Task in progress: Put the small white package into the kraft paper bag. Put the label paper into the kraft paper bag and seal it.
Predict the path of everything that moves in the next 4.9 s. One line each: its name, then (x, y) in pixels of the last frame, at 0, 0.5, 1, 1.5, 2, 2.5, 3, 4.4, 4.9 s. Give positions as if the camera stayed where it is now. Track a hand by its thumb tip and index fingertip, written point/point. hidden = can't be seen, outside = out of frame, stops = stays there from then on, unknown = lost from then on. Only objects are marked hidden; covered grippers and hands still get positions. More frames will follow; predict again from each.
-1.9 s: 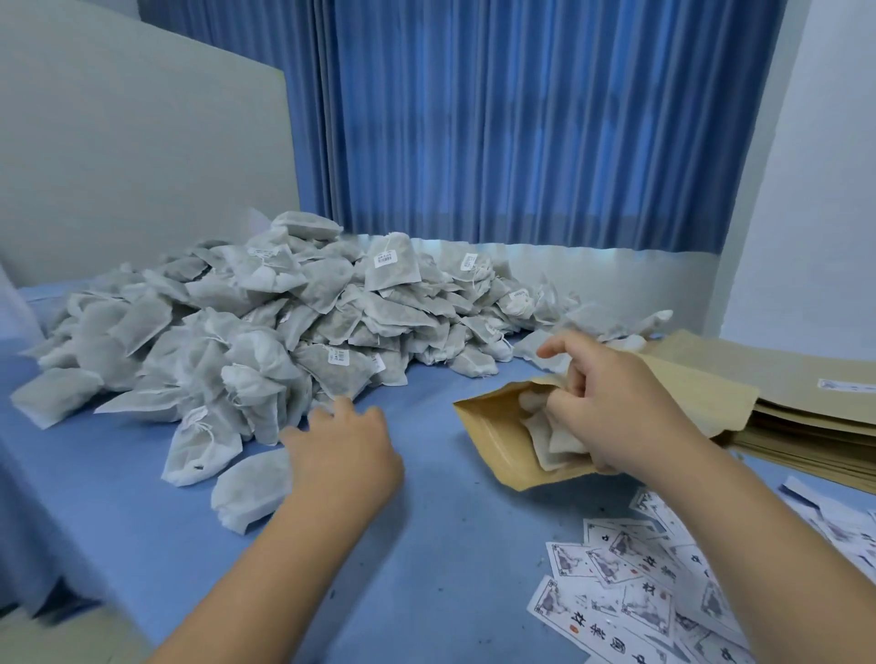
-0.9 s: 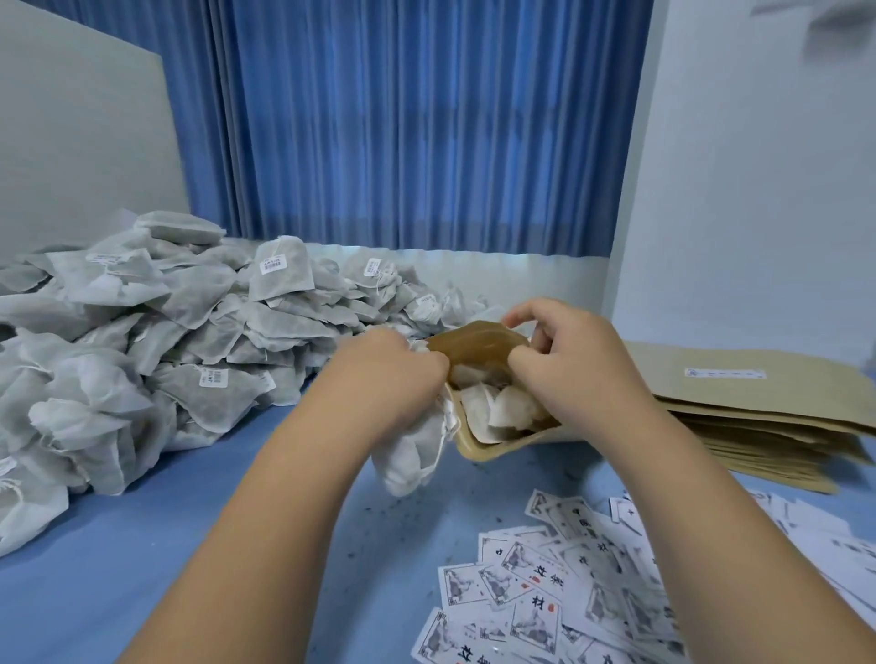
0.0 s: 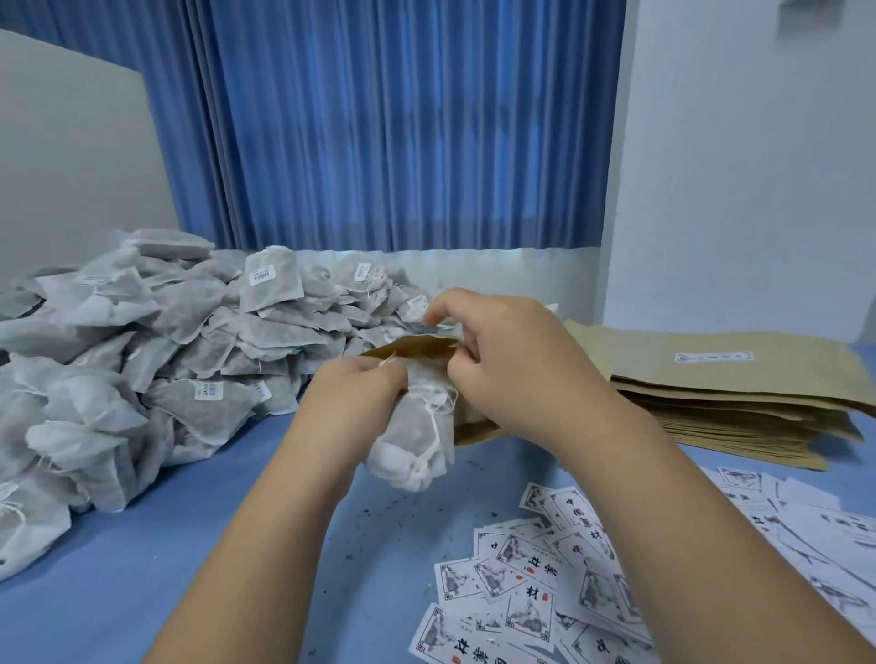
kraft paper bag: (458, 390) (517, 361) (545, 364) (540, 376) (526, 352) (548, 378) (600, 370) (604, 381) (605, 385)
small white sachet: (413, 431) (507, 383) (550, 386) (555, 381) (560, 376) (565, 372) (590, 366) (637, 394) (628, 395)
left hand: (395, 382)/(374, 391) (485, 342)/(492, 353) (566, 403)/(554, 371) (545, 373)/(543, 374) (545, 365)/(556, 379) (547, 568)/(569, 547) (541, 560)/(552, 537) (561, 430)/(583, 433) (579, 416)/(580, 425)
right hand: (467, 344)/(420, 320) (532, 322)/(503, 300) (568, 318)/(545, 304) (558, 316)/(530, 308) (563, 305)/(538, 291) (595, 343)/(574, 327) (639, 321)/(621, 320) (647, 354)/(630, 353) (639, 354)/(620, 350)

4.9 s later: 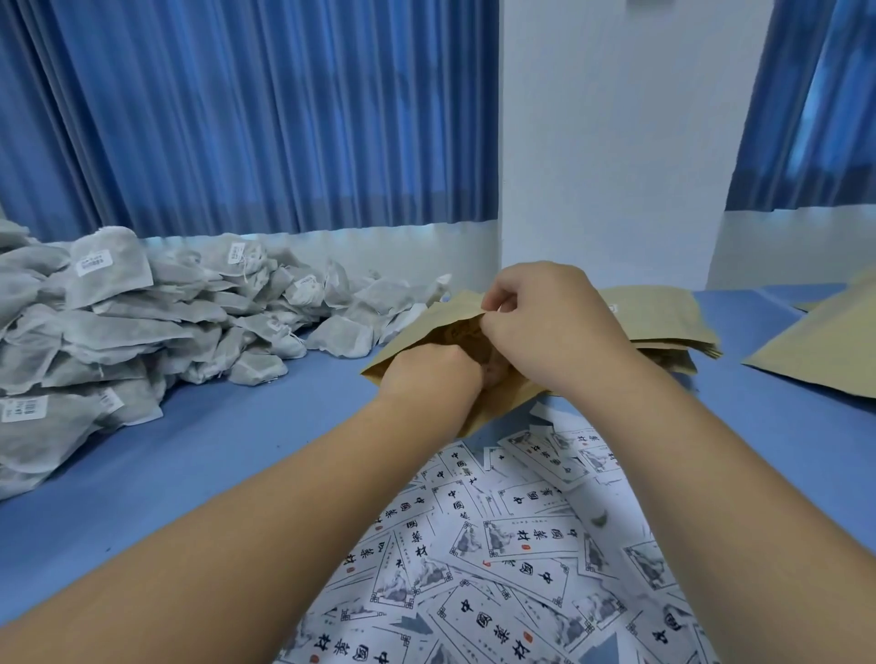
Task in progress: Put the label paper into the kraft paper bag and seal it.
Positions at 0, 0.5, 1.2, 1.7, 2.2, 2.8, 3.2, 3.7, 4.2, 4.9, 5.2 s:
kraft paper bag: (465, 349) (461, 359) (348, 436) (371, 442) (379, 430) (377, 424) (378, 419) (381, 423) (378, 439) (376, 440) (363, 454)
small white sachet: (474, 356) (468, 359) (347, 466) hidden hidden hidden hidden hidden hidden hidden hidden
left hand: (455, 382)/(456, 392) (420, 395)/(426, 354) (263, 477)/(334, 381) (372, 555)/(395, 478) (384, 555)/(410, 502) (283, 504)/(293, 501) (263, 496)/(282, 495) (278, 510)/(278, 512) (295, 536)/(283, 534) (323, 533)/(320, 522) (361, 541)/(340, 539)
right hand: (495, 314)/(476, 312) (486, 301)/(467, 301) (364, 435)/(358, 418) (414, 556)/(384, 519) (429, 544)/(438, 539) (480, 473)/(482, 485) (521, 477)/(502, 466) (515, 477)/(497, 472) (480, 497)/(465, 495) (481, 484)/(468, 488) (486, 502)/(461, 505)

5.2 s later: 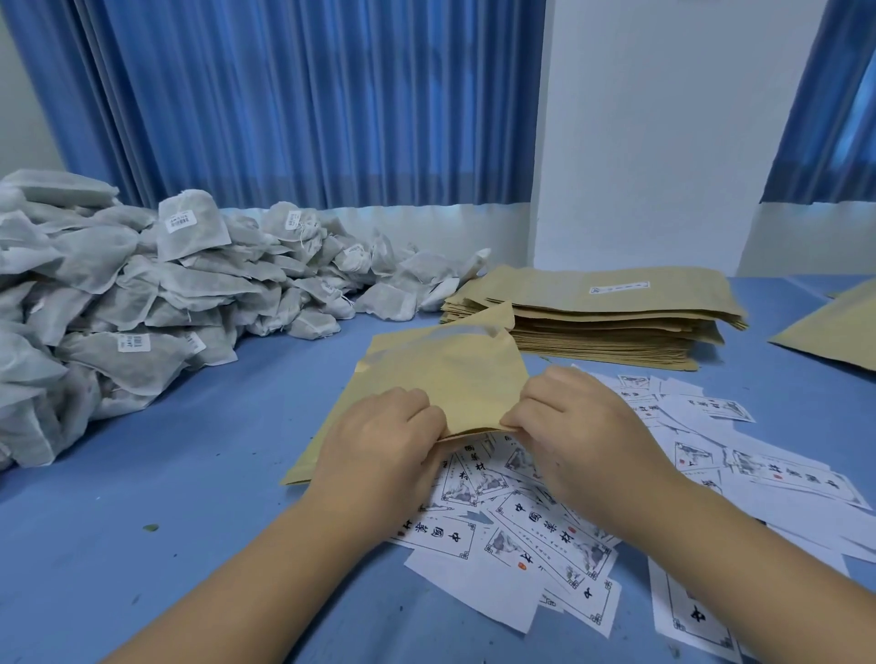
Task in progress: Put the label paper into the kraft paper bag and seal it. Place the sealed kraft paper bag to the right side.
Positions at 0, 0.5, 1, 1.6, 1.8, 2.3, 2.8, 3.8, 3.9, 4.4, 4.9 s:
kraft paper bag: (435, 386) (445, 384) (457, 381) (460, 383) (458, 382) (458, 378) (441, 383) (381, 403) (371, 388) (584, 279) outside
left hand: (430, 457)/(419, 450) (437, 452)/(434, 435) (410, 454)/(408, 444) (429, 453)/(434, 443) (401, 464)/(397, 453) (420, 436)/(407, 446) (357, 426)/(348, 438) (289, 410)/(307, 389) (288, 389)/(304, 359) (567, 268)/(579, 230) outside
right hand: (537, 431)/(519, 428) (531, 430)/(517, 436) (518, 432)/(499, 444) (523, 465)/(506, 469) (517, 459)/(505, 460) (512, 445)/(499, 448) (551, 422)/(532, 423) (531, 387)/(526, 390) (527, 389)/(526, 410) (875, 365)/(815, 282) outside

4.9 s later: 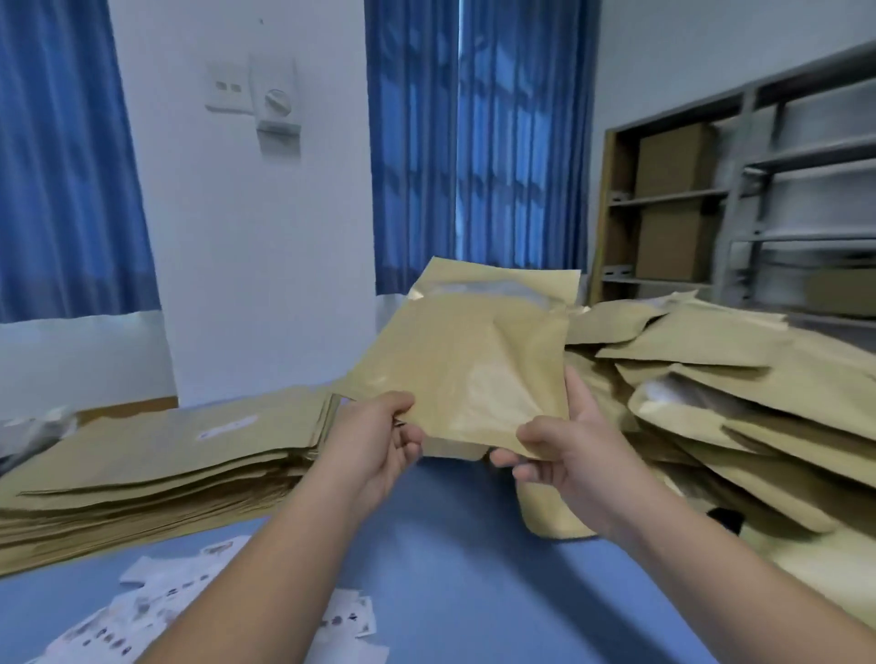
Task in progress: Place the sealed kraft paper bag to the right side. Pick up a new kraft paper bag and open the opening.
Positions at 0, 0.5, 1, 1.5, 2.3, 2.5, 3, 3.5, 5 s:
kraft paper bag: (472, 359) (556, 317) (540, 337) (507, 329) stops
kraft paper bag with label: (192, 435) (192, 435) (192, 435) (192, 435) (192, 435) (192, 435) (207, 436) (173, 465) (63, 555)
left hand: (415, 400)/(413, 402) (526, 336)/(524, 334) (520, 353)/(519, 351) (485, 372)/(493, 377) (234, 428)/(250, 429) (11, 520)/(35, 518) outside outside outside/(25, 551)
right hand: (516, 436)/(522, 352) (571, 344)/(576, 330) (549, 353)/(544, 352) (529, 360)/(531, 360) (336, 434)/(330, 437) (251, 462)/(241, 470) (155, 457)/(206, 425) (98, 544)/(177, 495) outside/(67, 573)

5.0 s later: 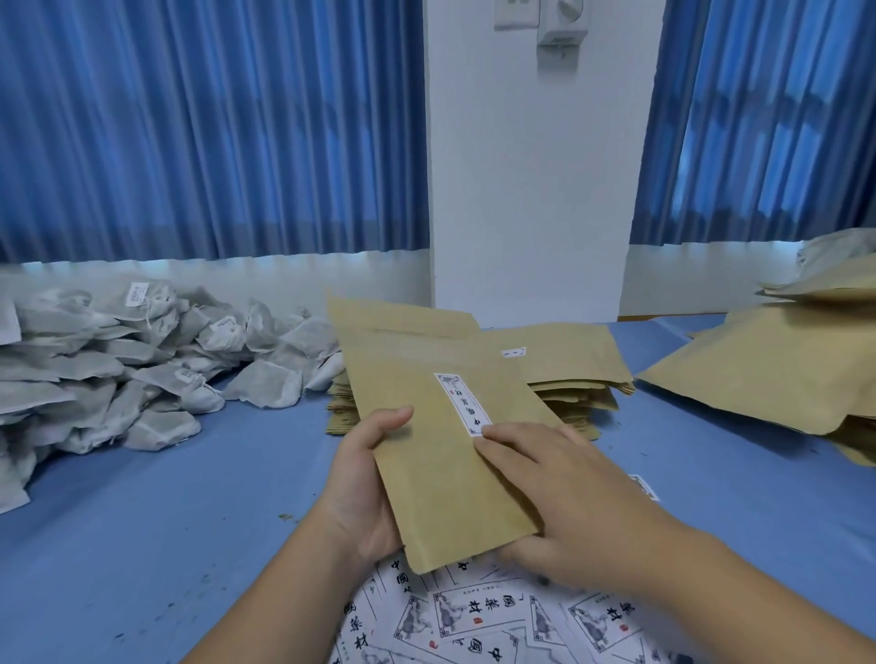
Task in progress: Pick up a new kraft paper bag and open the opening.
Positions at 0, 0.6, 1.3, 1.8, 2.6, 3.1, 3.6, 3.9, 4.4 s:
kraft paper bag with label: (445, 431) (442, 440) (446, 438) (440, 436) (493, 377) (485, 384) (482, 379) (475, 383) (484, 383)
left hand: (418, 417)/(454, 420) (414, 456)/(455, 451) (415, 459)/(456, 452) (409, 452)/(443, 445) (522, 423)/(517, 430) (428, 419)/(438, 437) (436, 412)/(445, 422) (450, 443)/(464, 432) (432, 440)/(451, 444)
right hand: (485, 547)/(470, 447) (468, 432)/(477, 442) (477, 431)/(502, 450) (480, 427)/(497, 459) (511, 428)/(489, 379) (448, 441)/(470, 442) (459, 423)/(453, 432) (479, 421)/(496, 449) (457, 456)/(478, 475)

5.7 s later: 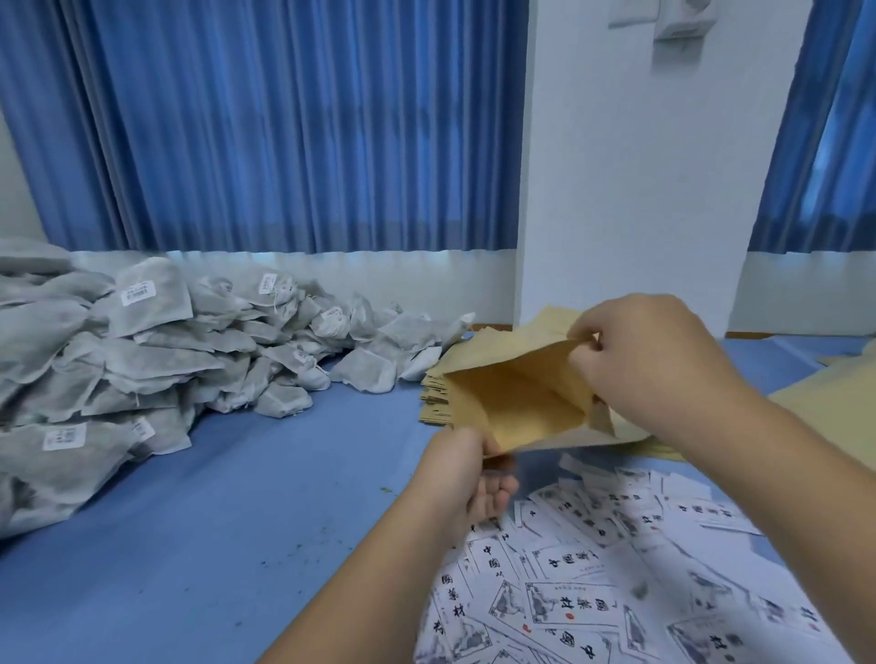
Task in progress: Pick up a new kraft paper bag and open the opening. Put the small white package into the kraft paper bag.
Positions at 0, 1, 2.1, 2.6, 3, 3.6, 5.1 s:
kraft paper bag with label: (541, 386) (377, 399) (396, 386) (424, 393) (423, 390) (428, 397) (423, 373)
small white sachet: (148, 296) (124, 279) (204, 291) (259, 478) (213, 452) (268, 373) (375, 369)
small white sachet: hidden hidden (208, 349) (306, 420) (350, 483) stops
small white sachet: hidden hidden (196, 419) (196, 419) (196, 419) hidden (281, 435)
left hand: (488, 456)/(498, 459) (186, 354)/(182, 306) (178, 327)/(161, 333) (274, 494)/(284, 480) (225, 481)/(279, 436) (303, 404)/(321, 396) (269, 445)/(293, 422)
right hand: (590, 339)/(573, 343) (362, 371)/(364, 384) (392, 344)/(384, 361) (418, 359)/(409, 358) (414, 357)/(400, 362) (400, 356)/(386, 373) (433, 330)/(417, 343)

